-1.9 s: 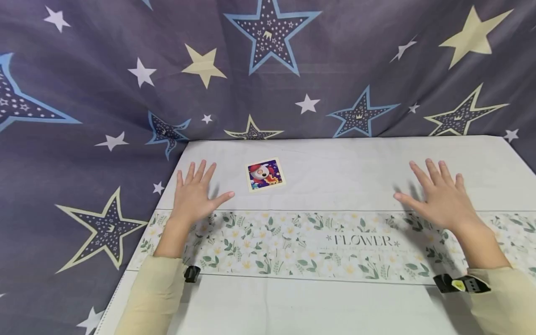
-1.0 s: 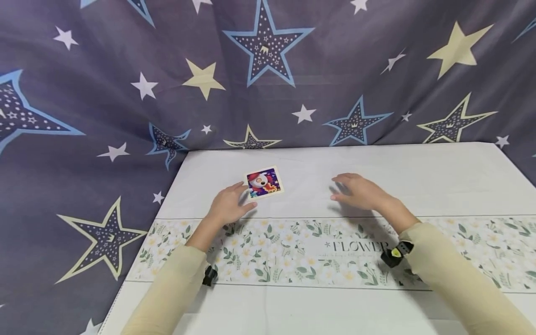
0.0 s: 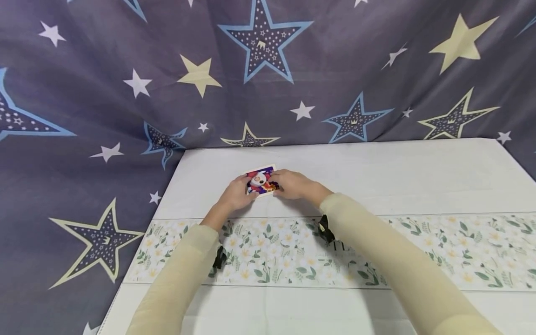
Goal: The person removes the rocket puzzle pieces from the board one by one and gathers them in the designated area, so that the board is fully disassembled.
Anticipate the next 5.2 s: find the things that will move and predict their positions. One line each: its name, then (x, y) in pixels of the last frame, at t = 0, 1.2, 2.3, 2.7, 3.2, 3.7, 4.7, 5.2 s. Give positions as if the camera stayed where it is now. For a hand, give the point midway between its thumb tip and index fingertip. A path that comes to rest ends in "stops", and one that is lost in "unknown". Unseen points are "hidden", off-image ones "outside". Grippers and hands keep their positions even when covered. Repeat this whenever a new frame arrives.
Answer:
wooden puzzle board: (262, 181) (286, 197) (304, 222) stops
left hand: (249, 184) (273, 202) (291, 227) (291, 229) (290, 227) (296, 233) (301, 231) (302, 232)
right hand: (266, 187) (287, 203) (308, 231) (308, 232) (312, 230) (320, 220) (306, 215) (307, 215)

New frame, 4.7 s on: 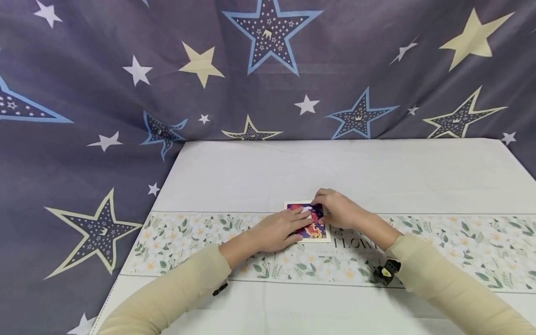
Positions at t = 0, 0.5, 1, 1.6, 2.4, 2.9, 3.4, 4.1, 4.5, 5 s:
purple corner puzzle piece: (317, 208) (317, 208) (317, 208) (318, 209) (318, 210) (319, 209) (317, 209) (317, 209) (317, 210) (335, 208)
right hand: (308, 212) (309, 212) (311, 212) (314, 214) (313, 213) (312, 213) (312, 208) (307, 207) (310, 206) (329, 201)

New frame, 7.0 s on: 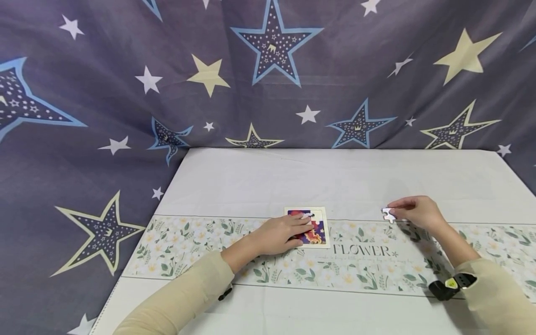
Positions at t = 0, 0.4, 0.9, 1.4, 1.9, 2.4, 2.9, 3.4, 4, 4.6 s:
right hand: (384, 209) (383, 209) (374, 204) (327, 208) (308, 216) (308, 217) (308, 217) (308, 215) (303, 211) (308, 209)

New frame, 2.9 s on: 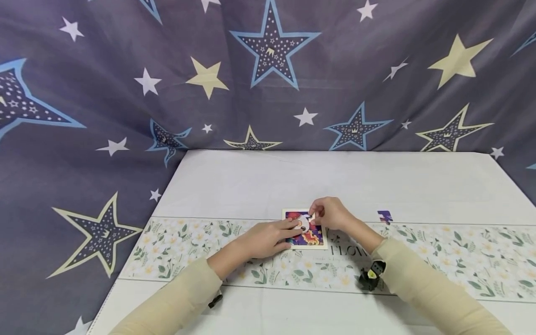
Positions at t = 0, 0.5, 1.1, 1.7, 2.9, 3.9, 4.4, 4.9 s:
purple, white and red puzzle piece: (305, 217) (304, 216) (304, 216) (305, 214) (353, 215) (360, 216) stops
right hand: (306, 219) (305, 216) (301, 212) (305, 211) (352, 211) (358, 212) stops

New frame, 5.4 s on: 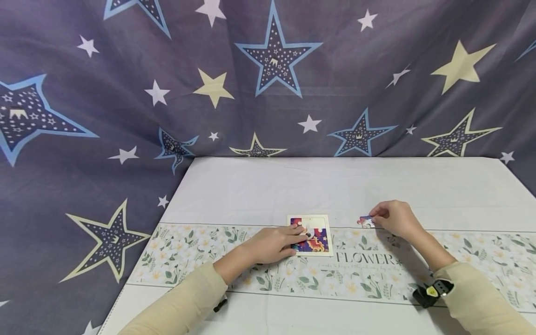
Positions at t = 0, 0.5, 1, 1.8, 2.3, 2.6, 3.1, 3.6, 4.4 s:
right hand: (365, 217) (362, 212) (320, 216) (298, 224) (298, 224) (297, 225) (294, 223) (294, 223) (290, 220)

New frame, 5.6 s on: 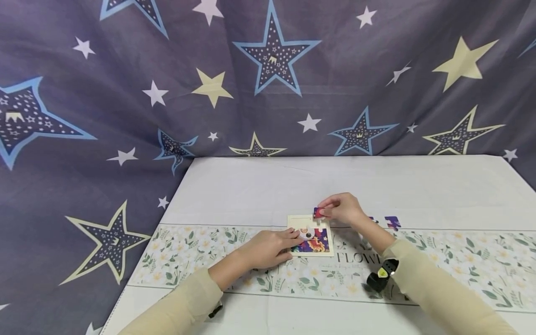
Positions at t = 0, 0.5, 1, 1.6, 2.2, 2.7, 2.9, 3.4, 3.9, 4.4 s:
red and purple corner puzzle piece: (319, 213) (336, 216) (344, 218) (344, 218) (345, 218) hidden hidden hidden hidden hidden
left hand: (294, 246) (294, 246) (293, 246) (293, 246) (293, 245) (293, 246) (293, 246) (308, 252) (310, 259) (311, 258)
right hand: (315, 209) (330, 212) (338, 213) (338, 214) (335, 215) (316, 230) stops

